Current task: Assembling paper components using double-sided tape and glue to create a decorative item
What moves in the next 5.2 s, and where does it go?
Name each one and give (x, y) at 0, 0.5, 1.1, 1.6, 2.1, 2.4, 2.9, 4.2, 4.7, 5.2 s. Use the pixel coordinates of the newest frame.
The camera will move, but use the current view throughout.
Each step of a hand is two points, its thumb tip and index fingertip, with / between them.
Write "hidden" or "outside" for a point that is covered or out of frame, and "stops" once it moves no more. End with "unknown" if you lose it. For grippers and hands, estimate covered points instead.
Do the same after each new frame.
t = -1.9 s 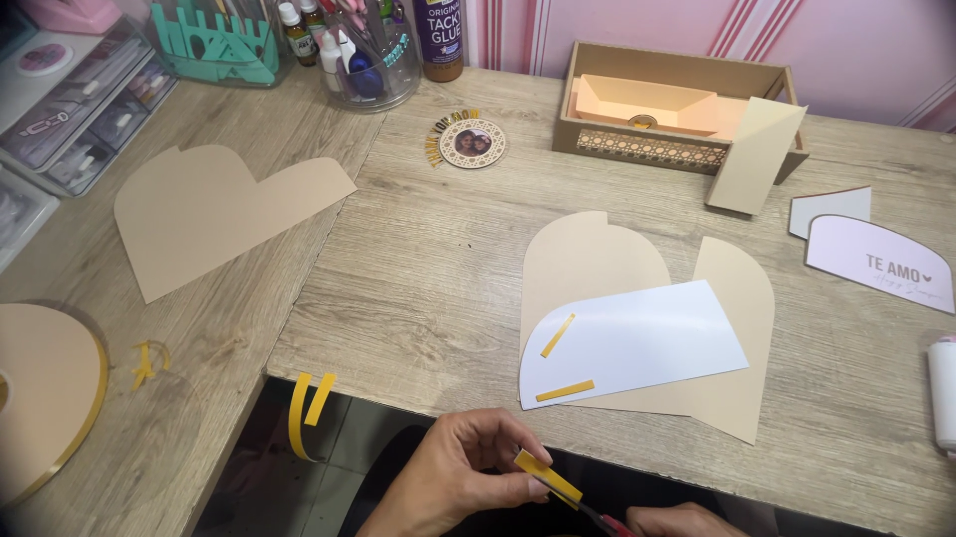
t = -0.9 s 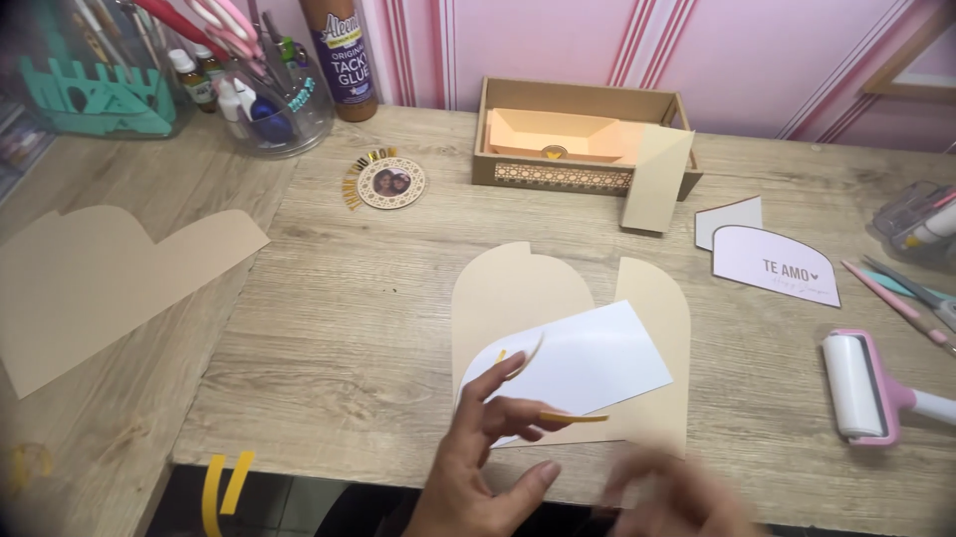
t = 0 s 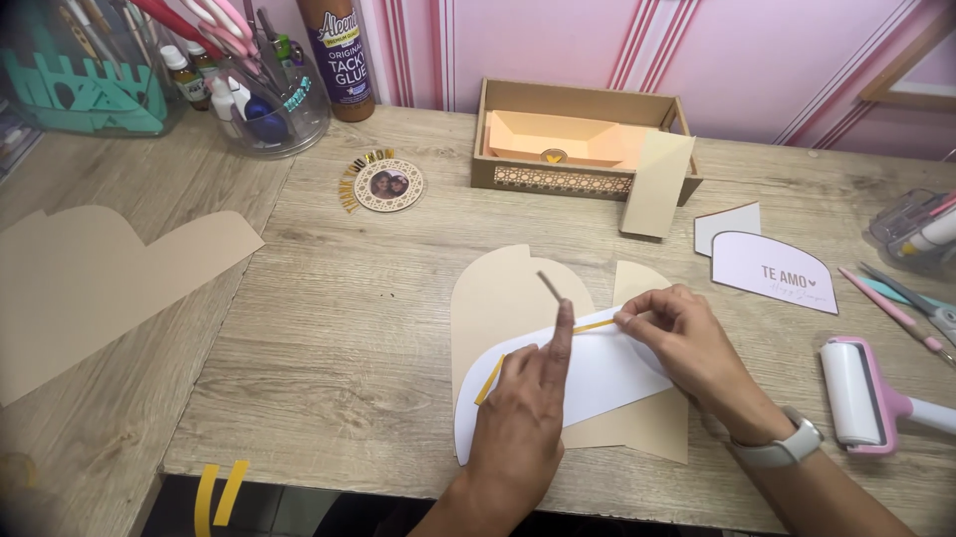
white curved card panel: (583, 373) (583, 373) (583, 373) (583, 373) (583, 373) (583, 373) (567, 391) (585, 414) (569, 470) (585, 335)
yellow-backed tape strip: (595, 324) (596, 325) (598, 326) (598, 326) (598, 326) (598, 326) (602, 330) (654, 357) (658, 502) (604, 434)
yellow-backed tape strip: (550, 286) (597, 287) (633, 364) (628, 394) (630, 388) (631, 386) (634, 397) (652, 444) outside hidden
left hand: (536, 407)/(566, 309) (576, 369)/(607, 306) (582, 428)/(622, 370) (593, 431)/(596, 367) (646, 468)/(613, 389) (637, 468)/(608, 390) (507, 445)/(456, 362) (466, 436)/(454, 383) (472, 362)/(481, 310) (575, 368)/(555, 361)
right hand: (618, 314)/(620, 323) (617, 314)/(633, 322) (663, 359)/(665, 365) (649, 381)/(655, 385) (645, 381)/(666, 373) (646, 448)/(632, 388) (685, 378)/(675, 332) (664, 414)/(747, 331) (686, 408)/(587, 456) (601, 352)/(568, 332)

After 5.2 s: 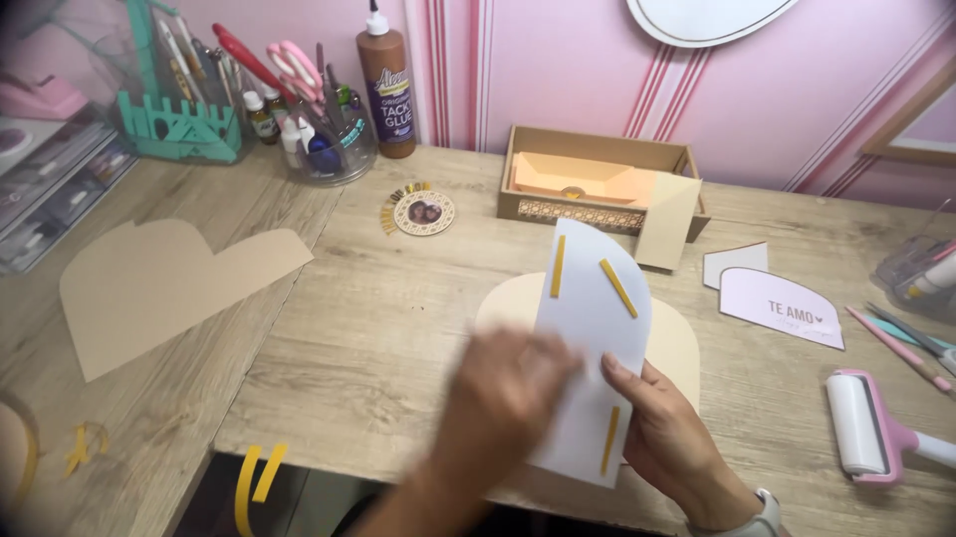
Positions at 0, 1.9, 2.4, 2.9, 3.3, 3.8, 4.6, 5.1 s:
white curved card panel: (593, 343) (539, 390) stops
red-handled scissors: hidden hidden hidden (610, 527) (676, 511) (680, 471) (637, 524) (638, 524)
yellow-backed tape strip: (609, 440) (574, 447) stops
yellow-backed tape strip: (270, 471) (282, 446) (308, 438) (449, 481) (539, 508) (525, 476) (548, 475) (548, 477)
left hand: (580, 361)/(563, 356) (271, 455)/(273, 441) (293, 427)/(286, 407) outside outside/(502, 449) (538, 492)/(536, 473) (550, 495)/(558, 469) (547, 502)/(554, 470)

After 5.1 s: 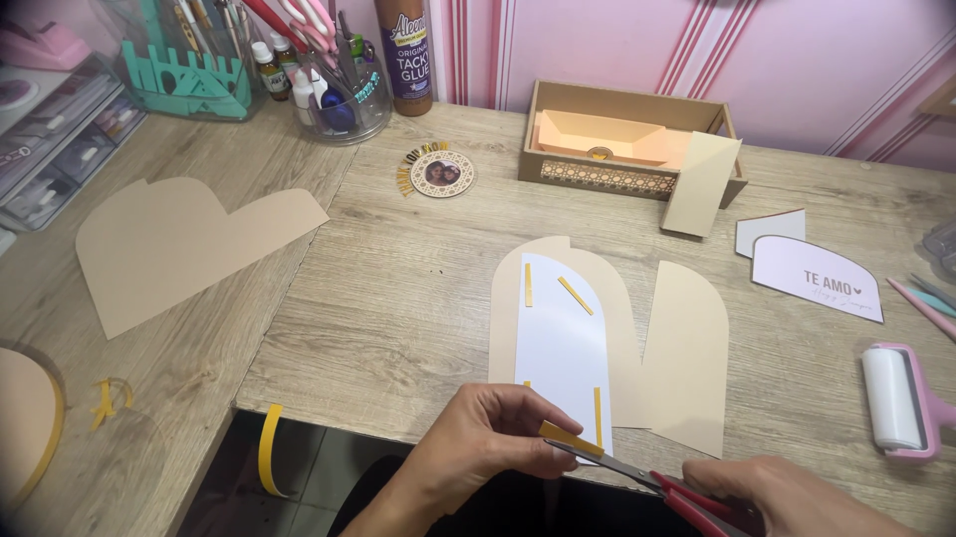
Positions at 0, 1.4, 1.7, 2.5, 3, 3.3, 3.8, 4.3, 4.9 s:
red-handled scissors: (662, 486) (835, 419) stops
yellow-backed tape strip: (572, 439) (559, 411) (570, 431) (603, 395) (557, 411) (557, 416) stops
yellow-backed tape strip: hidden (535, 354) (548, 376) (498, 330) (507, 326) (506, 323) (573, 324) (561, 336) (562, 332)
left hand: (571, 463)/(578, 432) (542, 449)/(517, 368) (545, 463)/(540, 391) (541, 427)/(499, 350) (559, 426)/(514, 349) (562, 430)/(512, 345) (541, 380)/(558, 313) (563, 373)/(552, 332) (552, 371)/(536, 321)
right hand: outside/(731, 522) (814, 452)/(799, 442) (604, 427)/(606, 429) (632, 395)/(631, 379) (558, 398)/(568, 395) (546, 397)/(580, 361) (590, 327)/(589, 325) (573, 332)/(590, 332) (618, 364)/(602, 325)

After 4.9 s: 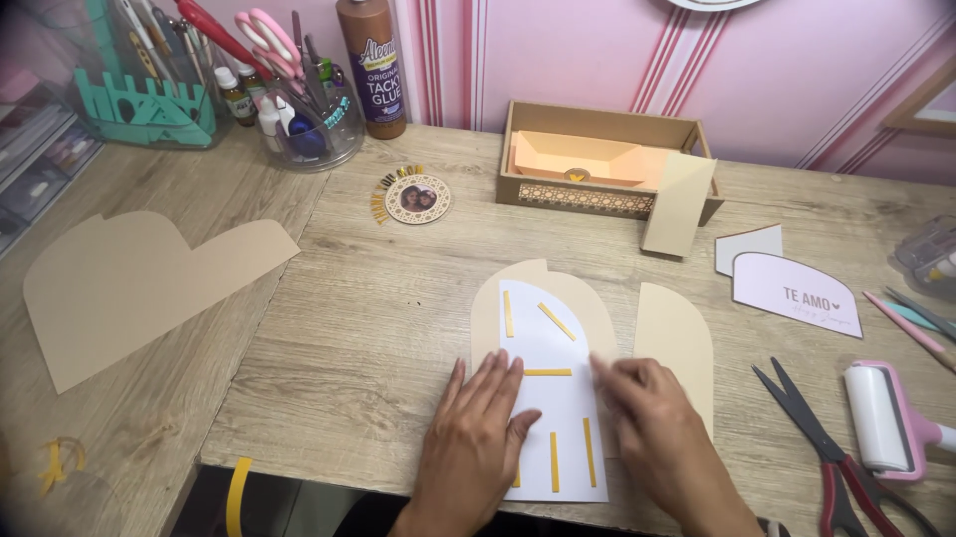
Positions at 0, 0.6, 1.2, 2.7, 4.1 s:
white curved card panel: (550, 391) (546, 397) (568, 404) (542, 284) (613, 255)
yellow-backed tape strip: (590, 452) (590, 459) (621, 480) hidden hidden
yellow-backed tape strip: hidden hidden (522, 457) hidden (498, 282)
yellow-backed tape strip: (554, 461) (557, 468) (572, 477) hidden (523, 313)
yellow-backed tape strip: (548, 371) (545, 376) (567, 376) (541, 296) (593, 279)
left hand: (540, 414)/(521, 359) (555, 445)/(520, 368) (547, 493)/(568, 463) (555, 360)/(566, 360) (554, 345)/(561, 335)
right hand: (608, 400)/(590, 359) (586, 408)/(601, 338) (631, 363)/(601, 373) (564, 323)/(535, 333) (579, 319)/(543, 334)

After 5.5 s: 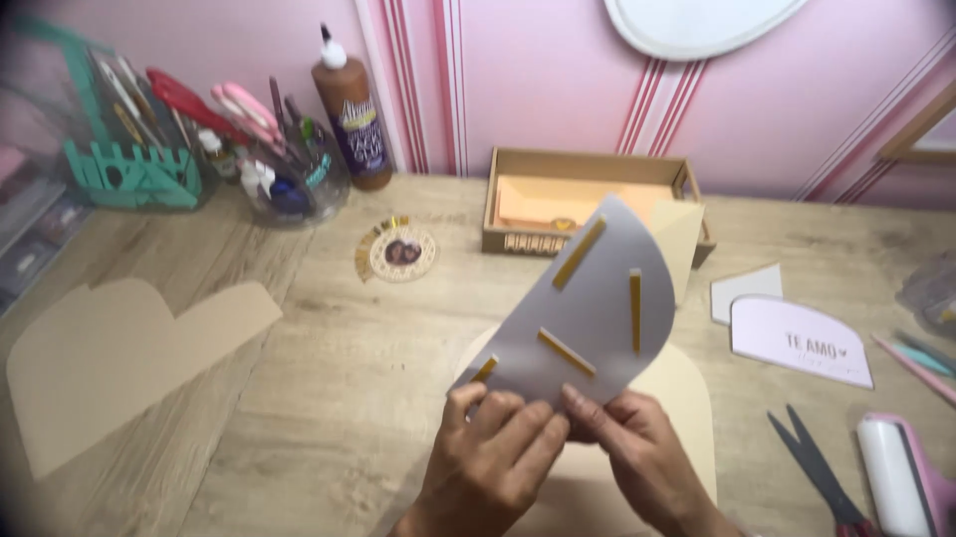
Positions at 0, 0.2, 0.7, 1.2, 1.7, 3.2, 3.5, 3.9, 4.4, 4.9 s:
white curved card panel: (575, 325) (571, 330) (564, 334) (576, 329) (569, 334) (564, 341) (567, 344) (569, 341) (575, 344) (554, 354)
yellow-backed tape strip: (484, 370) (473, 386) (470, 386) (472, 377) (469, 381) (491, 388) (492, 395) (491, 392) (495, 404) (489, 427)
yellow-backed tape strip: hidden hidden hidden (509, 405) hidden hidden hidden hidden (529, 436) (518, 458)
yellow-backed tape strip: (566, 352) (560, 359) (557, 360) (571, 349) (558, 359) (558, 361) (563, 360) (563, 360) (577, 344) (552, 369)
left hand: (558, 419)/(561, 419) (551, 429)/(552, 422) (543, 435)/(549, 428) (548, 449)/(550, 439) (535, 429)/(543, 417) (512, 417)/(523, 428) (518, 427)/(527, 434) (508, 425)/(524, 427) (136, 508)/(116, 486) (480, 418)/(483, 421)
right hand: (567, 399)/(545, 410) (563, 403)/(536, 423) (560, 402)/(541, 431) (574, 387)/(567, 430) (560, 399)/(536, 440) (570, 395)/(557, 410) (575, 391)/(564, 411) (573, 393)/(567, 415) (589, 380)/(562, 361) (556, 405)/(540, 387)

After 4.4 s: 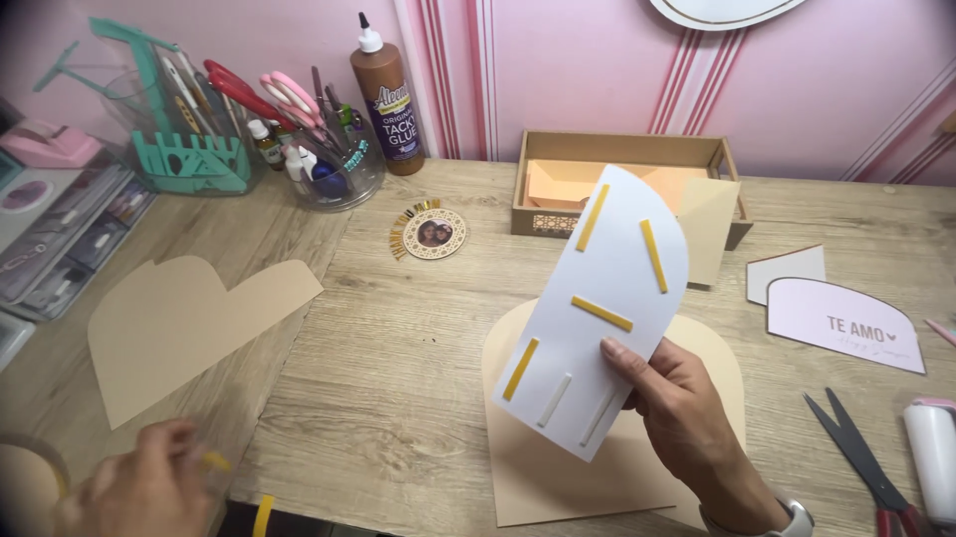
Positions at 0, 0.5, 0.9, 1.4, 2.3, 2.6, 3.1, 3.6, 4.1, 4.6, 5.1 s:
white curved card panel: (600, 313) (579, 319) (578, 327) (588, 320) (592, 322) (595, 319) (610, 302) (588, 321) (530, 393) (537, 390) (543, 390)
yellow-backed tape strip: (521, 368) (515, 387) (510, 405) (512, 398) (516, 377) (515, 379) (514, 382) (513, 384) (483, 469) hidden hidden
yellow-backed tape strip: (554, 400) (542, 415) (549, 425) (550, 418) (549, 407) (548, 408) (547, 410) (547, 412) (525, 487) hidden hidden
yellow-backed tape strip: (602, 313) (576, 333) (578, 341) (586, 334) (593, 323) (586, 339) (577, 329) (587, 334) (531, 382) (544, 384) (558, 387)
left hand: (200, 452)/(183, 433) (506, 373)/(509, 376) (511, 371)/(512, 380) (518, 373)/(510, 380) (181, 476)/(179, 435) (557, 406)/(552, 397) (588, 377)/(592, 369) (428, 366)/(420, 360) (435, 368)/(445, 362) (563, 347)/(556, 340) (560, 355)/(565, 339)
right hand: (613, 347)/(588, 330) (580, 369)/(565, 355) (583, 373)/(566, 363) (590, 366)/(570, 355) (585, 362)/(580, 336) (572, 381)/(602, 403) (602, 389)/(629, 416) (582, 377)/(591, 347) (535, 419)/(545, 335) (539, 424)/(547, 334) (542, 417)/(551, 343)

